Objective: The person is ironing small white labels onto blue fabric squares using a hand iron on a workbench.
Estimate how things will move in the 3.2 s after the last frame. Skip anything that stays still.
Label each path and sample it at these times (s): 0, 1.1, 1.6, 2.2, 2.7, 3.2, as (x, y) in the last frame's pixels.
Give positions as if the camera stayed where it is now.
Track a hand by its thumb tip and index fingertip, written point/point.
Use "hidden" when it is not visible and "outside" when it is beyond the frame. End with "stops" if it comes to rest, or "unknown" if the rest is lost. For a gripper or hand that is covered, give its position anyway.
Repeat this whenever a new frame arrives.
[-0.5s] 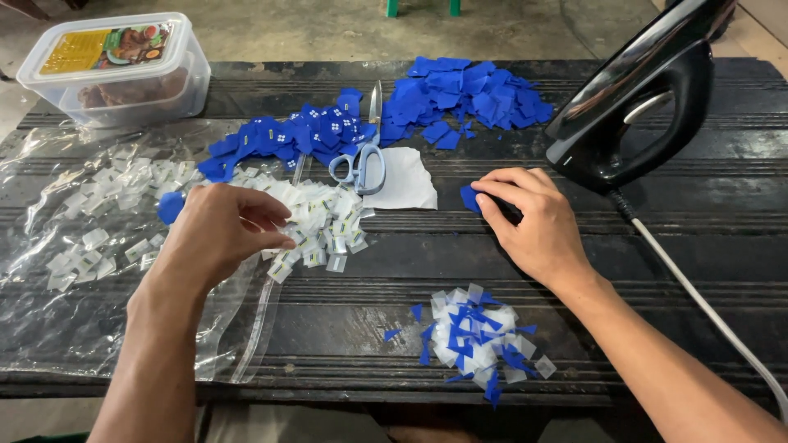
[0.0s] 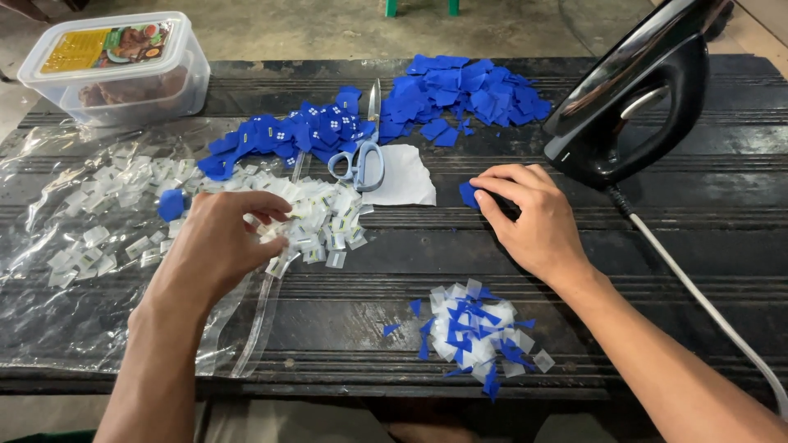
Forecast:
small translucent white label: hidden (282, 204) (277, 195) (449, 184) (482, 175) (483, 181)
left hand: (286, 240)/(288, 219) (282, 214)/(284, 181) (276, 205)/(285, 172) (448, 190)/(452, 149) (475, 183)/(473, 138) (481, 188)/(479, 152)
right hand: (478, 192)/(475, 186) (478, 193)/(473, 188) (480, 194)/(473, 186) (473, 194)/(473, 186) (485, 179)/(484, 170) (490, 181)/(490, 177)

